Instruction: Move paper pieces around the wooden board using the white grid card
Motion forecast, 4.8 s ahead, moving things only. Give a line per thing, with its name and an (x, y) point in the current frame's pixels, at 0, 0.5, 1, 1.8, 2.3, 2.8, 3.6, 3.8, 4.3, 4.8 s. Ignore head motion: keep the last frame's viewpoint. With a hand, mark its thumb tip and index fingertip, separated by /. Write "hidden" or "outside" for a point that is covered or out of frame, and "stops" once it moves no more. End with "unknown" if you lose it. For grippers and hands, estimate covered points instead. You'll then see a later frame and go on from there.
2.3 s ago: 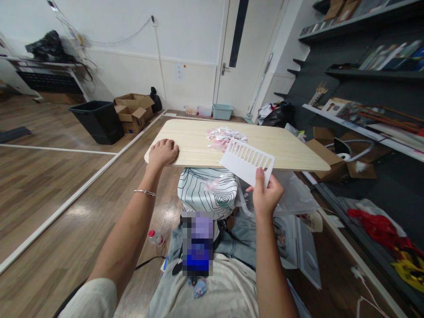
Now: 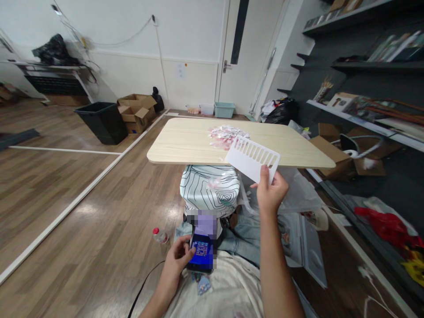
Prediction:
left hand: (196, 244)/(192, 240) (200, 242)/(191, 240) (202, 243)/(192, 240) (197, 225)/(191, 221) (201, 245)/(192, 230) (198, 238)/(192, 231) (165, 151)/(165, 165) (169, 152)/(162, 168) (166, 147)/(170, 164) (163, 148)/(170, 164)

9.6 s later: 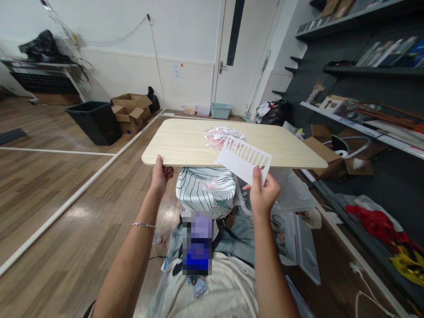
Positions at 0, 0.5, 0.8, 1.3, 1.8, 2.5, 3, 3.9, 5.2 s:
white slotted grid card: (244, 161) (246, 161) (262, 164) (263, 163) (278, 168) (263, 164) (260, 138) (266, 139) (247, 146)
right hand: (255, 163)/(248, 174) (255, 164)/(249, 171) (272, 165)/(265, 175) (272, 166)/(265, 173) (287, 169)/(283, 178) (275, 169)/(273, 166) (271, 137)/(270, 138) (278, 142)/(273, 146) (261, 141)/(257, 141)

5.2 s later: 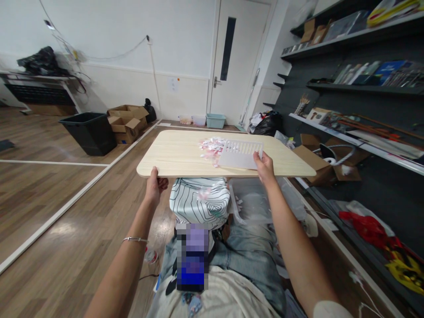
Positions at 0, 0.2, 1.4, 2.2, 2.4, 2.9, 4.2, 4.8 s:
white slotted grid card: (241, 155) (241, 155) (242, 155) (243, 157) (242, 156) (245, 157) (270, 159) (271, 161)
right hand: (253, 152)/(250, 151) (253, 152)/(250, 150) (254, 152)/(251, 152) (256, 153)/(254, 155) (254, 153)/(252, 155) (257, 153)/(255, 155) (281, 158)/(281, 156) (283, 159)/(280, 157)

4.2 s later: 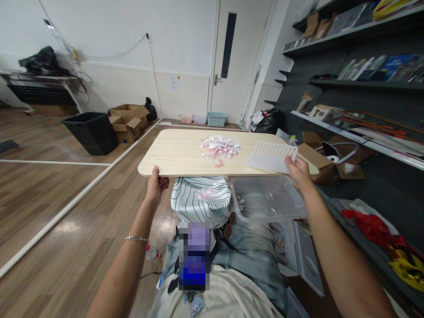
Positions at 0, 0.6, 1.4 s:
white slotted grid card: (272, 157) (273, 159) (264, 150)
right hand: (284, 156)/(283, 155) (285, 157)/(282, 156) (270, 147)/(273, 148)

